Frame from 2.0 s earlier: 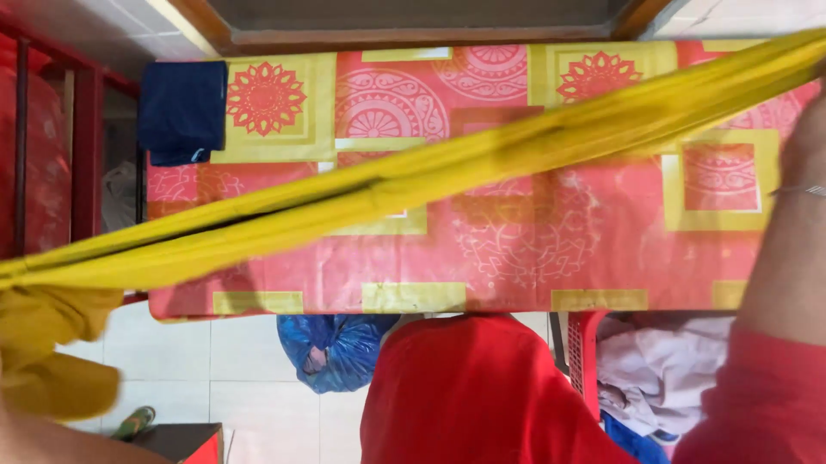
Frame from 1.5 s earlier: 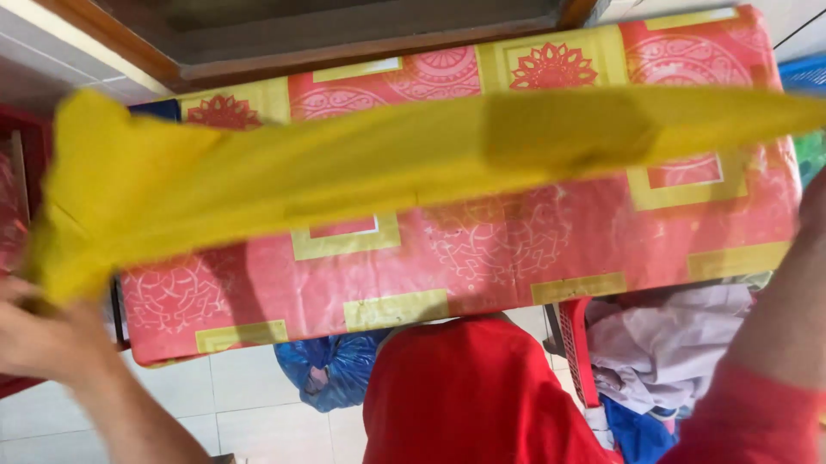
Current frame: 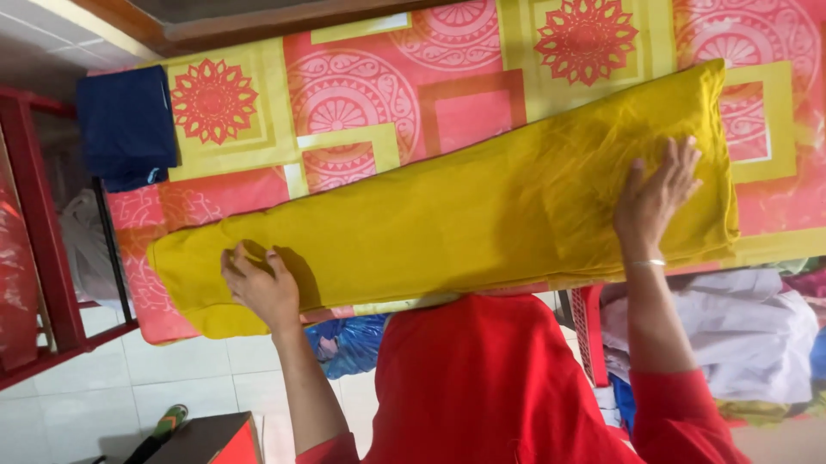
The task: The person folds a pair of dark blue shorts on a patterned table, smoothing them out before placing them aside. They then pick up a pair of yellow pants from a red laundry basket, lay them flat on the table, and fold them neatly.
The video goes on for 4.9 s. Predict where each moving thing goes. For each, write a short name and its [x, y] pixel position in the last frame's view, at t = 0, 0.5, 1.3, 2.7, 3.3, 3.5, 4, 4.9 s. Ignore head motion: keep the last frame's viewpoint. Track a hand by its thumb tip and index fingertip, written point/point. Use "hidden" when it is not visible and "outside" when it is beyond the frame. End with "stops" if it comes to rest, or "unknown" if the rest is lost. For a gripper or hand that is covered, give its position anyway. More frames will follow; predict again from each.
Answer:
yellow garment: [452, 219] [515, 164] [540, 132] [502, 122] [488, 164] [482, 168] [469, 196] [488, 136]
left hand: [271, 253]/[239, 246] [318, 188]/[279, 181] [321, 236]/[293, 218] [328, 320]/[308, 315] [344, 363]/[327, 344] [341, 381]/[330, 363] [302, 369]/[296, 350] [286, 219]/[269, 196]
right hand: [639, 163]/[668, 140] [667, 94]/[701, 63] [732, 135]/[757, 115] [582, 241]/[580, 221] [349, 352]/[357, 328] [352, 369]/[366, 338] [331, 389]/[311, 357] [240, 53]/[243, 49]

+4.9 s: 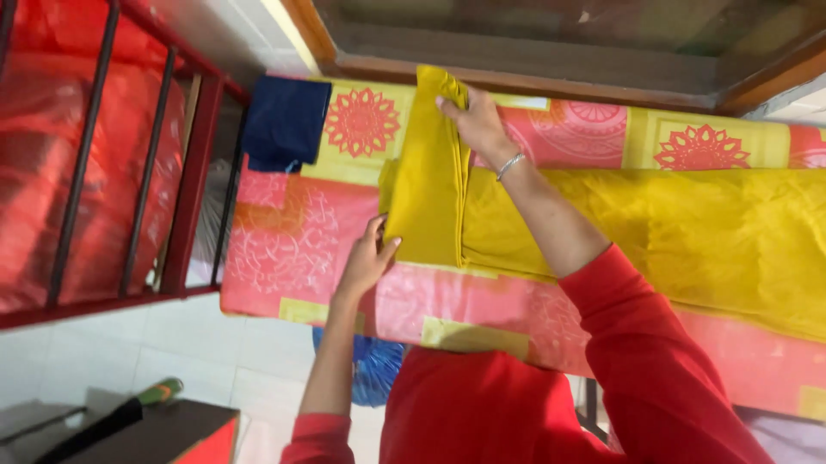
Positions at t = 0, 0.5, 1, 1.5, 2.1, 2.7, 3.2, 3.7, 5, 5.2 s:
yellow garment: [613, 226] [598, 216] [632, 235] [659, 235] [659, 233] [527, 244] [523, 243] [556, 258] [587, 237] [586, 238]
left hand: [399, 240]/[388, 216] [443, 241]/[446, 230] [430, 222]/[435, 208] [415, 238]/[424, 225] [415, 219]/[392, 208] [372, 252]/[362, 237] [516, 313]/[533, 295] [524, 316]/[537, 307] [474, 274]/[466, 261] [457, 274]/[454, 266]
right hand: [433, 104]/[431, 101] [431, 109]/[433, 98] [480, 230]/[469, 218] [552, 219]/[532, 218] [489, 251]/[494, 220] [749, 337]/[796, 347] [784, 339]/[782, 356] outside outside outside

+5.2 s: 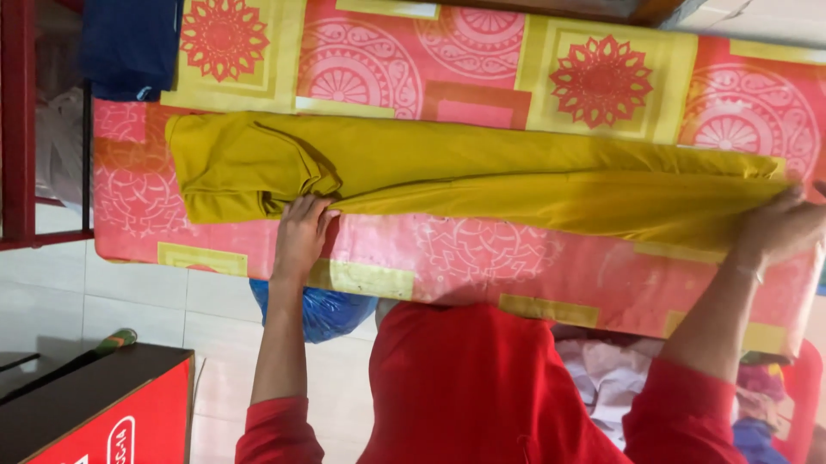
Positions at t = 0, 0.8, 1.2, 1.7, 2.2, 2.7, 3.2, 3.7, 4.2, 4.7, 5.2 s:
yellow garment: [478, 171] [478, 183] [477, 184] [490, 185] [515, 188] [506, 186] [513, 188] [523, 189] [515, 191] [520, 189] [527, 190]
left hand: [336, 212]/[333, 204] [334, 214]/[329, 214] [333, 208]/[323, 205] [337, 205]/[300, 199] [328, 229]/[328, 209] [339, 221]/[338, 220] [357, 236]/[353, 223] [468, 240]/[458, 226] [430, 252]/[431, 237] [363, 231]/[365, 218] [263, 211]/[244, 201]
right hand: [811, 192]/[810, 196] [785, 236]/[792, 226] [768, 216]/[777, 211] [676, 222]/[727, 220] [726, 223]/[725, 208] [745, 245]/[767, 232] [773, 234]/[812, 201] [658, 230]/[675, 223] [714, 218]/[724, 239] [743, 207]/[751, 222] [707, 224]/[748, 212]

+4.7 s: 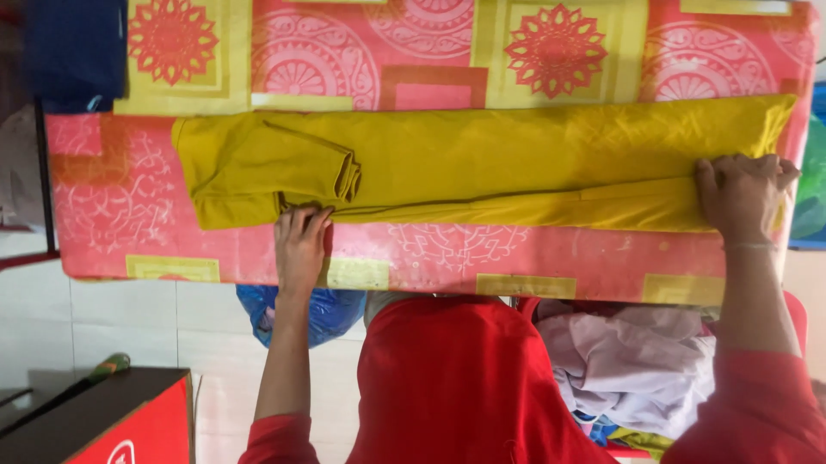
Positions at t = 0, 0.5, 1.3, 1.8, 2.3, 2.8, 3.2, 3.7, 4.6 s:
yellow garment: [484, 165] [485, 163] [463, 167] [423, 163] [420, 168] [483, 144] [506, 146] [507, 152] [303, 153]
left hand: [328, 221]/[329, 208] [219, 208]/[199, 200] [244, 190]/[227, 193] [180, 189]/[166, 187] [250, 191]/[229, 171] [326, 201]/[324, 174] [327, 169]/[311, 159] [327, 171]/[311, 159] [152, 158]/[123, 132]
right hand: [706, 163]/[716, 177] [670, 182]/[709, 165] [302, 198]/[296, 157] [272, 189]/[268, 154] [278, 194]/[296, 155] [445, 146]/[448, 137] [466, 165]/[488, 142] [421, 194]/[440, 160] [281, 197]/[281, 152]

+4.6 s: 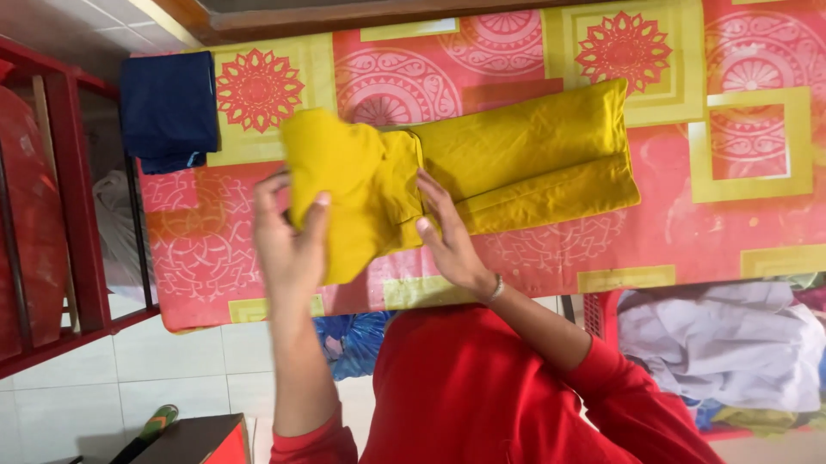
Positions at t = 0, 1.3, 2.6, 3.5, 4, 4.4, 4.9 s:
yellow garment: [452, 174] [558, 151] [571, 148] [555, 206] [585, 117] [501, 175] [503, 163]
left hand: [323, 197]/[294, 176] [513, 233]/[499, 194] [539, 155]/[499, 125] [492, 166]/[453, 145] [449, 139]/[455, 107] [391, 206]/[396, 186] [501, 162]/[490, 134]
right hand: [423, 219]/[417, 177] [633, 124]/[649, 107] [606, 127]/[620, 88] [630, 168]/[621, 181] [694, 161]/[721, 127] [561, 252]/[545, 251] [495, 197]/[520, 154]

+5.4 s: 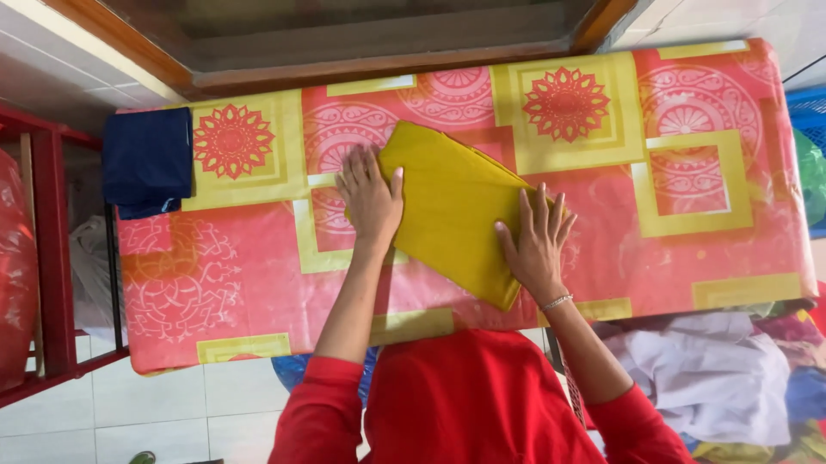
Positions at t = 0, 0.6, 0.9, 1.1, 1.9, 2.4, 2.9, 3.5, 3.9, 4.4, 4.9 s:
yellow garment: [454, 210] [455, 209] [445, 211] [421, 210] [424, 212] [419, 215] [419, 216] [425, 216] [425, 219] [437, 225] [437, 225]
left hand: [403, 172]/[374, 146] [421, 155]/[401, 126] [411, 234]/[398, 202] [367, 208]/[345, 185] [445, 319]/[439, 328] [433, 297]/[426, 306] [430, 290]/[420, 295] [399, 282]/[392, 276] [373, 233]/[368, 228] [379, 208]/[370, 200] [368, 158]/[362, 166]
right hand: [496, 226]/[518, 192] [493, 221]/[513, 187] [522, 204]/[529, 193] [517, 243]/[526, 238] [511, 242]/[516, 234] [475, 211]/[481, 192] [458, 189]/[464, 178] [450, 163]/[460, 159] [456, 160]/[457, 158] [479, 188]/[489, 173] [479, 214]/[492, 198]

